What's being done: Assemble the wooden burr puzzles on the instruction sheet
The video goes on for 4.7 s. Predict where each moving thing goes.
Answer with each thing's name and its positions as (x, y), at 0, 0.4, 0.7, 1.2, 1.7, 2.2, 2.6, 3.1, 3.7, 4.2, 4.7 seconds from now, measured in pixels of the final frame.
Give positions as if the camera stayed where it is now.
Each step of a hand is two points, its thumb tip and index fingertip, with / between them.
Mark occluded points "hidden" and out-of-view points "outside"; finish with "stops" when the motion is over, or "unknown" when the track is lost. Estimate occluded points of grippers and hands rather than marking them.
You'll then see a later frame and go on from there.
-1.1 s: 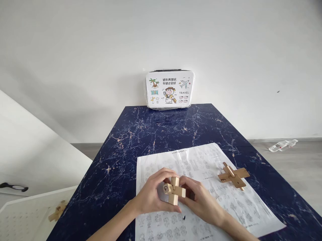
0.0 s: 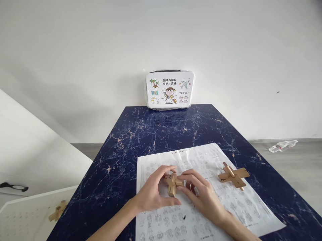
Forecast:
light wooden notched bar: (173, 185) (176, 183) (173, 180) (148, 158) (146, 160) stops
light wooden notched bar: (172, 182) (170, 183) (167, 184) (169, 180) (171, 178) (174, 189) (176, 192) (178, 190) (169, 174) (167, 177) (163, 175)
light wooden notched bar: (177, 182) (179, 182) (178, 180) (177, 180) (178, 179) (178, 180) (178, 179) (180, 177) (183, 169) (174, 176) (169, 175)
left hand: (184, 207)/(179, 169) (183, 200)/(178, 173) (181, 196)/(176, 169) (151, 162)/(147, 151) (168, 179)/(171, 170) (177, 193)/(175, 189) (180, 196)/(174, 198) (177, 194)/(175, 197) (170, 178)/(169, 180) (170, 186)/(168, 175) (158, 164)/(158, 157)
right hand: (181, 185)/(177, 181) (181, 185)/(177, 180) (182, 184)/(178, 178) (183, 185)/(181, 180) (183, 183)/(181, 179) (182, 184)/(188, 187) (182, 179)/(192, 186) (184, 178)/(195, 189) (187, 172)/(198, 186) (179, 185)/(178, 182) (184, 183)/(176, 179)

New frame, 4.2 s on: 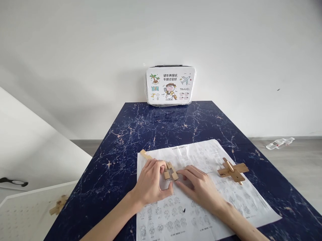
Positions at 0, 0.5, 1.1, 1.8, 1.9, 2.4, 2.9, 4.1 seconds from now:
light wooden notched bar: (167, 172) (163, 170) (164, 174) (145, 156) (145, 156) (141, 158) stops
light wooden notched bar: (173, 171) (168, 171) (169, 174) (148, 158) (148, 159) (144, 161) stops
flat brown wooden piece with side notch: (233, 171) (233, 171) (233, 171) (233, 171) (233, 171) (233, 171) (240, 169) (184, 199)
flat brown wooden piece with side notch: (235, 175) (235, 175) (235, 175) (235, 175) (235, 175) (235, 175) (238, 176) (184, 200)
flat brown wooden piece with closed slot: (230, 167) (230, 167) (230, 167) (230, 167) (230, 167) (230, 167) (235, 171) (183, 202)
left hand: (170, 181)/(168, 171) (158, 160)/(157, 153) (176, 186)/(177, 166) (149, 156)/(147, 151) (151, 157)/(148, 150) (166, 173)/(170, 173) (166, 173)/(172, 174) outside/(192, 183)
right hand: (178, 181)/(177, 177) (183, 178)/(175, 174) (183, 177)/(176, 177) (183, 178)/(178, 179) (184, 177)/(178, 175) (204, 158)/(212, 156) (212, 153)/(218, 154) (200, 212)/(216, 214)

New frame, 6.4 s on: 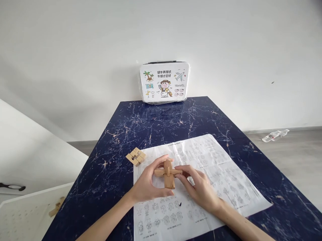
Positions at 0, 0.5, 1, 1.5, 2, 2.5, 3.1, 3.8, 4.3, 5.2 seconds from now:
flat brown wooden piece with side notch: (168, 171) (168, 172) (168, 174) (171, 177) (179, 171) (181, 168) stops
flat brown wooden piece with side notch: (169, 176) (169, 175) (168, 177) (169, 178) (166, 174) (163, 168) (166, 172) (165, 182) (167, 195) (171, 201)
flat brown wooden piece with closed slot: (169, 172) (169, 172) (169, 175) (170, 178) (166, 178) (164, 170) (167, 177) (164, 182) (165, 194) (170, 198)
left hand: (175, 196)/(170, 156) (175, 193)/(171, 159) (174, 197)/(170, 159) (175, 197)/(171, 160) (174, 189)/(167, 158) (169, 181)/(160, 152) (172, 188)/(166, 158) (173, 188)/(171, 180) (183, 217)/(161, 194) (184, 228)/(178, 207)
right hand: (179, 175)/(175, 171) (178, 175)/(176, 173) (179, 179)/(175, 179) (180, 182)/(175, 169) (185, 171)/(177, 158) (177, 172)/(178, 153) (176, 178)/(172, 179) (174, 182)/(172, 186) (177, 188)/(173, 195) (168, 213)/(164, 207)

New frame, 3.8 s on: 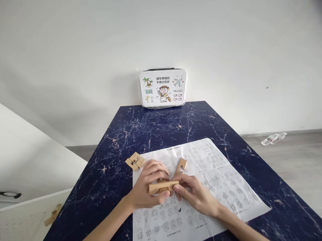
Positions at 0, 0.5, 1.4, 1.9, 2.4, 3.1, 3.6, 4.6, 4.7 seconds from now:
flat brown wooden piece with side notch: (181, 168) (181, 168) (181, 168) (181, 168) (181, 168) (181, 168) (181, 168) (168, 188) (167, 189)
flat brown wooden piece with side notch: (165, 187) (167, 200) (170, 207) hidden hidden (163, 170) (163, 173) (163, 195) (162, 195)
flat brown wooden piece with closed slot: (164, 187) (165, 198) (168, 205) (174, 212) (180, 218) (187, 180) (187, 178) (174, 185) (173, 185)
left hand: (173, 193)/(170, 185) (183, 223)/(160, 199) (184, 234)/(178, 213) unknown
right hand: (173, 187)/(172, 191) (176, 193)/(173, 201) (168, 219)/(164, 212) (180, 223)/(172, 227) (187, 229)/(179, 232) (184, 170)/(195, 181) (188, 162)/(186, 159) (180, 177)/(173, 171) (180, 177)/(173, 172)

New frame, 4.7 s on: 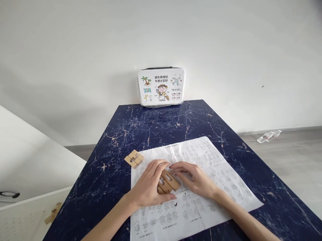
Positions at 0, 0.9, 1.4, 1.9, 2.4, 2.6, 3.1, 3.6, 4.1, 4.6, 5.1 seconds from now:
light wooden notched bar: (131, 156) (131, 156) (131, 156) (133, 156) (149, 155) (167, 174) (167, 172) (154, 163) (158, 167) (160, 167) (164, 162)
light wooden notched bar: (134, 159) (134, 159) (134, 159) (136, 160) (151, 158) (172, 172) stops
light wooden notched bar: (138, 161) (138, 161) (138, 161) (139, 162) (154, 160) (176, 170) (177, 170) (187, 159) (191, 160) (187, 157) (185, 158)
flat brown wooden piece with side notch: (165, 183) (141, 199) (128, 197) (123, 189) stops
flat brown wooden piece with side notch: (160, 189) (139, 210) (125, 212) (118, 199) stops
flat brown wooden piece with closed slot: (171, 179) (144, 192) (135, 194) (131, 182) stops
left hand: (178, 201)/(173, 165) (149, 193)/(148, 182) (126, 176)/(127, 166) (142, 165)/(134, 152) (157, 164)/(155, 150) (178, 179)/(177, 160) (174, 185)/(171, 164) (148, 153)/(161, 164) (159, 157)/(165, 166) (162, 163)/(169, 171) (166, 173)/(168, 155)
right hand: (178, 173)/(171, 169) (180, 166)/(178, 170) (181, 166)/(178, 171) (181, 166)/(178, 170) (181, 166)/(178, 170) (183, 162)/(180, 165) (176, 179)/(172, 162) (193, 154)/(182, 156) (193, 153)/(191, 167) (188, 156)/(182, 161) (188, 155)/(184, 166)

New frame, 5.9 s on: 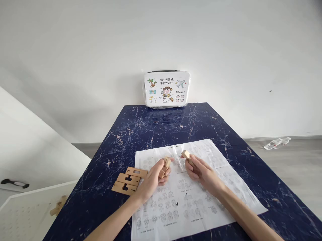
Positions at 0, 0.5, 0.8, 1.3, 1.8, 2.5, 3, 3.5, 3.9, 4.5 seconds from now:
light wooden notched bar: hidden hidden (167, 159) (167, 159) (167, 159) hidden hidden hidden (165, 165) (172, 156)
light wooden notched bar: (165, 167) (170, 161) (175, 165) (169, 171) (173, 166) (175, 169) (174, 171) (158, 154) stops
light wooden notched bar: (187, 157) (185, 157) (187, 156) (184, 163) (175, 167) (174, 166) (173, 167) (156, 151) (153, 150) (156, 151)
left hand: (165, 160)/(175, 165) (174, 167)/(179, 162) (178, 172)/(179, 169) (170, 162)/(176, 168) (178, 173)/(177, 158) (180, 176)/(178, 160) (172, 165)/(175, 162) (158, 153)/(160, 150) (161, 154)/(157, 148) (165, 159)/(156, 147)
right hand: (191, 154)/(185, 162) (189, 161)/(182, 156) (190, 160)/(186, 155) (188, 165)/(184, 160) (183, 166)/(179, 164) (181, 168)/(178, 166) (181, 168)/(178, 166) (173, 170)/(166, 160) (169, 164)/(164, 162) (179, 158)/(177, 155)

